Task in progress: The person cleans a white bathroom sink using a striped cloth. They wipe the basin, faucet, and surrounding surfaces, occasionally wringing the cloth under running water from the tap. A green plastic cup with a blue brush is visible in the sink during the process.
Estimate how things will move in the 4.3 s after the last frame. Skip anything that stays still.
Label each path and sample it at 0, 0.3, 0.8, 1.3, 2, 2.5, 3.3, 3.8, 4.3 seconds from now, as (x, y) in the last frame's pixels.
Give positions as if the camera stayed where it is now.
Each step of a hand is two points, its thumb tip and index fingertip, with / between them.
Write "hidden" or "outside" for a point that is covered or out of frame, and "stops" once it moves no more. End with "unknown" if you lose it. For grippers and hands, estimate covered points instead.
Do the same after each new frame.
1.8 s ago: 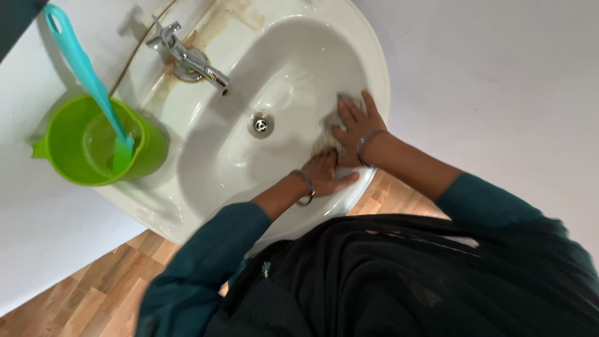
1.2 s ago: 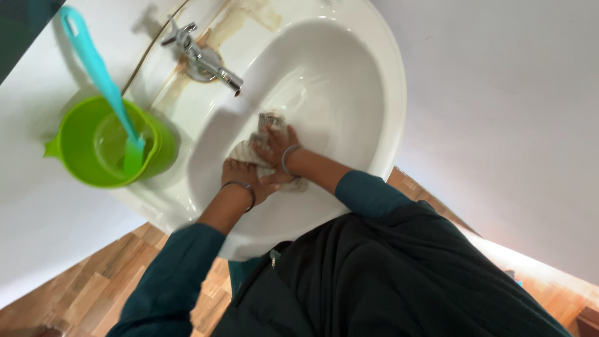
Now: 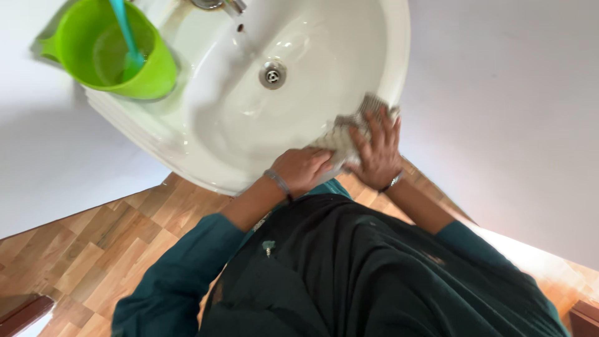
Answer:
striped beige cloth: (344, 136) (272, 175) (169, 132) (119, 96) (214, 172) (182, 111) (319, 158) (409, 86) outside
left hand: (332, 166)/(331, 154) (247, 198)/(256, 190) (170, 168)/(159, 139) (122, 120)/(126, 115) (215, 205)/(212, 187) (184, 120)/(181, 112) (308, 186)/(312, 174) (396, 145)/(413, 102) outside
right hand: (339, 165)/(350, 125) (276, 194)/(271, 173) (184, 165)/(164, 138) (136, 129)/(109, 99) (223, 204)/(224, 170) (183, 114)/(190, 87) (310, 179)/(324, 165) (415, 109)/(415, 94) outside

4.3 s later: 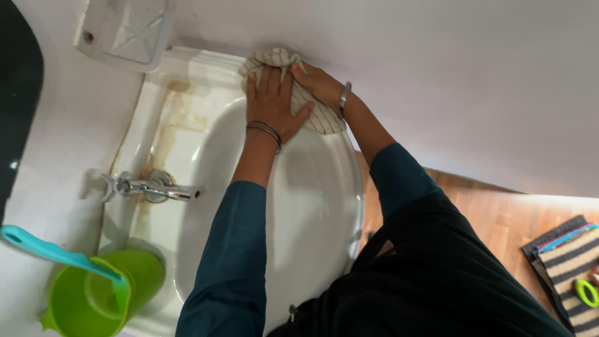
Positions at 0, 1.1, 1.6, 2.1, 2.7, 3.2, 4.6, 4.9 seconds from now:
striped beige cloth: (292, 89) (348, 169) (315, 285) (234, 327) (180, 334) outside (262, 110) (233, 140)
left hand: (313, 104)/(288, 66) (355, 230)/(360, 184) (295, 326)/(307, 305) outside/(224, 332) outside outside (280, 137)/(262, 114) (240, 177)/(234, 153)
right hand: (292, 66)/(287, 64) (362, 190)/(359, 170) (303, 321)/(322, 285) outside outside outside/(273, 333) (273, 126)/(261, 108) (241, 147)/(231, 131)

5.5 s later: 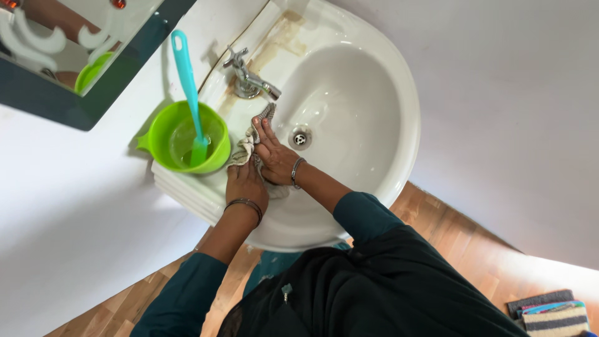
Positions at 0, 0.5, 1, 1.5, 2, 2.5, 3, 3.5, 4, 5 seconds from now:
striped beige cloth: (253, 150) (294, 206) (313, 127) (286, 188) (347, 162) (317, 106) (339, 106) (286, 22) (259, 26) (279, 23)
left hand: (262, 185)/(255, 165) (309, 232)/(295, 232) (314, 158)/(315, 142) (289, 208)/(277, 210) (347, 202)/(352, 193) (311, 130)/(309, 108) (328, 128)/(329, 127) (295, 52)/(284, 22) (287, 69)/(271, 51) (302, 58)/(280, 29)
right hand: (264, 167)/(255, 148) (309, 219)/(301, 209) (324, 143)/(316, 119) (306, 216)/(269, 191) (356, 176)/(348, 156) (318, 115)/(313, 91) (354, 105)/(331, 93) (292, 19)/outside (253, 32)/(252, 3) (273, 12)/outside

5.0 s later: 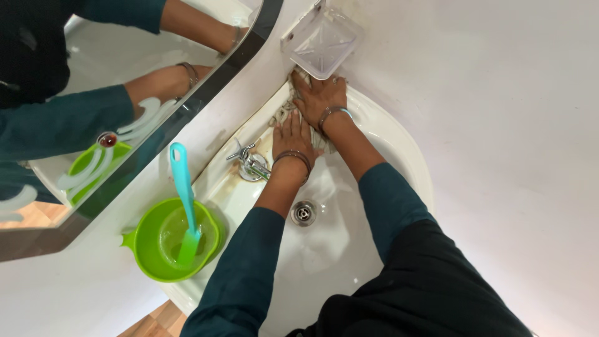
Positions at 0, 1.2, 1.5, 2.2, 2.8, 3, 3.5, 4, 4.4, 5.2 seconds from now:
striped beige cloth: (301, 112) (397, 179) (419, 221) (383, 336) outside outside (162, 321) (162, 323) outside outside
left hand: (321, 150)/(303, 117) (412, 227)/(411, 181) (411, 286)/(441, 239) outside outside outside outside outside/(149, 334) outside outside/(220, 325)
right hand: (296, 101)/(297, 73) (408, 195)/(429, 160) (422, 257)/(453, 228) outside outside outside outside outside outside outside/(227, 334)

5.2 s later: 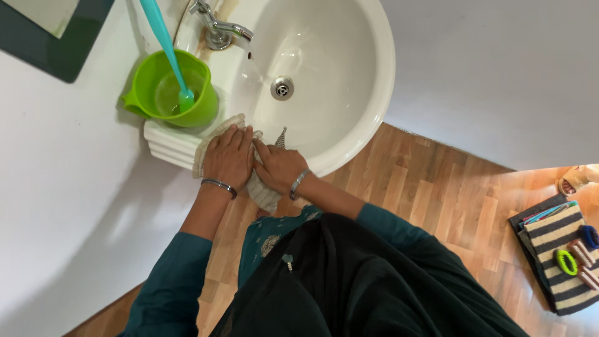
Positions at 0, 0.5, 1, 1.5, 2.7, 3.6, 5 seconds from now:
striped beige cloth: (245, 161) (250, 143) (258, 129) (265, 101) outside (390, 92) (366, 53)
left hand: (251, 148)/(250, 128) (272, 159)/(263, 133) (288, 107)/(269, 89) (295, 77)/(277, 60) outside (388, 131)/(405, 113) (372, 83)/(373, 59)
right hand: (258, 165)/(259, 140) (276, 159)/(277, 140) (268, 143)/(268, 138) (262, 120)/(261, 100) outside (393, 128)/(387, 122) (368, 66)/(377, 42)

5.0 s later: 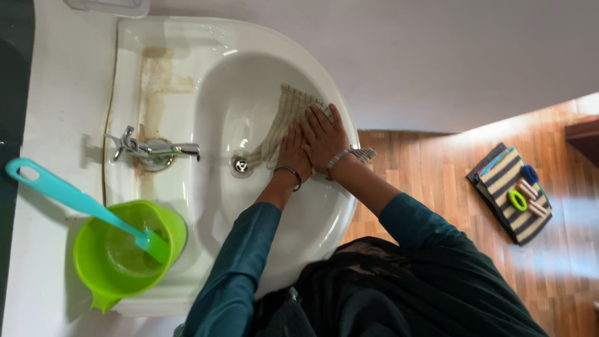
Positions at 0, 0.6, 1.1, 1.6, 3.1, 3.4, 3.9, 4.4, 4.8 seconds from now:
striped beige cloth: (295, 126) (231, 87) (230, 213) (302, 252) (275, 303) (299, 263) (294, 272) (182, 331) outside
left hand: (312, 150)/(305, 124) (231, 116)/(222, 89) (226, 233)/(212, 217) (315, 286)/(308, 251) (276, 334)/(271, 316) (312, 292)/(313, 269) (296, 309)/(302, 287) outside outside
right hand: (302, 145)/(302, 117) (224, 110)/(222, 79) (226, 235)/(220, 218) (308, 261)/(311, 256) (282, 317)/(275, 298) (315, 269)/(310, 249) (310, 278)/(308, 260) outside/(196, 318) outside

